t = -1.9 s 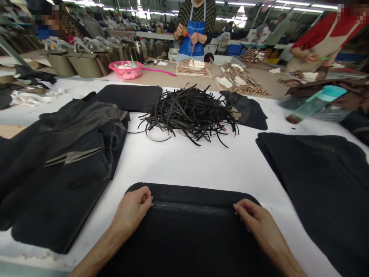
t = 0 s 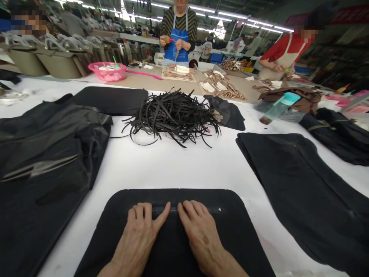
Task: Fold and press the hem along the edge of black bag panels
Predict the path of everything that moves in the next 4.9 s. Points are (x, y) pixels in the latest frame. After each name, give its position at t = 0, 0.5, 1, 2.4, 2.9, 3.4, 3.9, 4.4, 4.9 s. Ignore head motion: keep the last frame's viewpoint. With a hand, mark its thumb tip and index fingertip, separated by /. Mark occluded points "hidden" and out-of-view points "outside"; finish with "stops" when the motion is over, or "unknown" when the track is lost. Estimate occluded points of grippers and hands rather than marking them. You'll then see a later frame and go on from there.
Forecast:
black bag panel with slit opening: (176, 236) (176, 237) (178, 229) (180, 236) (175, 236) (172, 240) (177, 252) (178, 249) (180, 238)
left hand: (145, 220)/(170, 202) (141, 218)/(152, 203) (163, 222)/(180, 205) (114, 218)/(132, 205) (172, 253)/(187, 238) (167, 251)/(186, 235) (182, 231)/(198, 218) (202, 232)/(213, 239) (203, 226)/(209, 235)
right hand: (188, 218)/(179, 206) (184, 217)/(175, 204) (197, 220)/(190, 203) (235, 213)/(224, 205) (186, 196)/(182, 191) (188, 192)/(188, 196) (197, 196)/(198, 205) (198, 198)/(203, 201) (225, 200)/(214, 190)

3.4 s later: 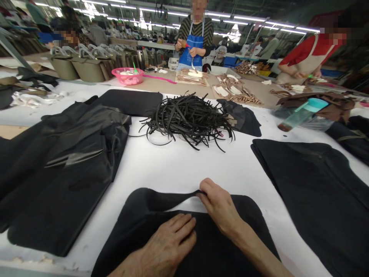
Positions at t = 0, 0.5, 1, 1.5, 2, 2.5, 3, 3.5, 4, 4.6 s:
black bag panel with slit opening: (186, 238) (194, 248) (194, 246) (194, 237) (188, 236) (191, 240) (189, 244) (187, 242) stops
left hand: (181, 249)/(199, 236) (196, 230)/(212, 219) (217, 234)/(228, 243) (217, 229)/(223, 238) (212, 222)/(216, 224) (159, 210)/(165, 215) (170, 218)/(179, 219) (175, 218)/(180, 223) (176, 229)/(185, 219) (166, 229)/(178, 220)
right hand: (202, 193)/(202, 197) (214, 197)/(214, 206) (213, 199)/(219, 203) (241, 205)/(229, 194) (231, 224)/(216, 209) (227, 225)/(221, 229) (199, 222)/(194, 225) (195, 222)/(190, 223) (196, 226)/(189, 221) (222, 232)/(212, 222)

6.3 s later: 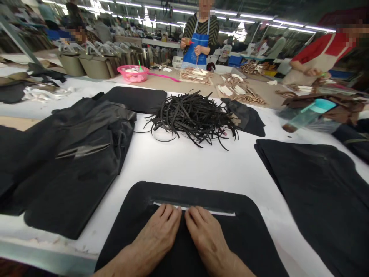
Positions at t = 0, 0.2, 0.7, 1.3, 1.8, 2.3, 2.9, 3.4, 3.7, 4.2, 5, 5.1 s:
black bag panel with slit opening: (190, 235) (188, 232) (190, 231) (187, 227) (188, 227) (188, 230) (191, 235) (192, 236) (191, 233) (188, 228) stops
left hand: (174, 225)/(182, 210) (164, 224)/(172, 211) (152, 218)/(163, 210) (140, 210)/(154, 203) (139, 217)/(152, 206) (135, 215)/(151, 203) (136, 218)/(159, 208) (137, 216)/(157, 207) (141, 210)/(154, 206) (151, 202)/(161, 203) (156, 200)/(162, 201) (156, 199)/(163, 199)
right hand: (194, 220)/(184, 215) (195, 222)/(184, 212) (195, 222)/(183, 213) (195, 218)/(184, 222) (168, 217)/(156, 206) (165, 219)/(153, 203) (194, 228)/(186, 215) (243, 234)/(226, 219) (243, 229)/(228, 217) (172, 205)/(167, 206) (173, 200)/(170, 201) (179, 201)/(173, 200)

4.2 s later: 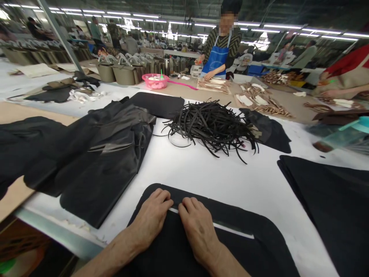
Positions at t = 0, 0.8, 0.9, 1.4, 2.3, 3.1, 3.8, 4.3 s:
left hand: (166, 205)/(175, 209) (171, 204)/(175, 207) (171, 203)/(177, 205) (171, 202)/(179, 202) (174, 199)/(176, 206) (182, 209)/(193, 202) (162, 207)/(176, 203) (184, 217)/(198, 210)
right hand: (185, 213)/(180, 213) (187, 208)/(184, 208) (193, 210)/(187, 208) (233, 223)/(222, 213) (219, 215)/(216, 222) (218, 213)/(217, 219) stops

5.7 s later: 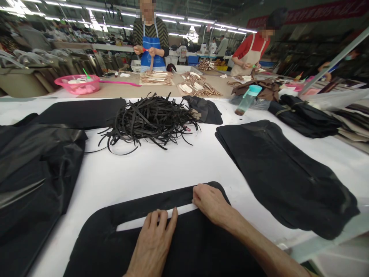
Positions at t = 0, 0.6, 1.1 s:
left hand: (159, 229)/(175, 209) (174, 222)/(185, 203) (184, 218)/(193, 201)
right hand: (198, 195)/(197, 201) (198, 196)/(196, 200) (205, 198)/(204, 199)

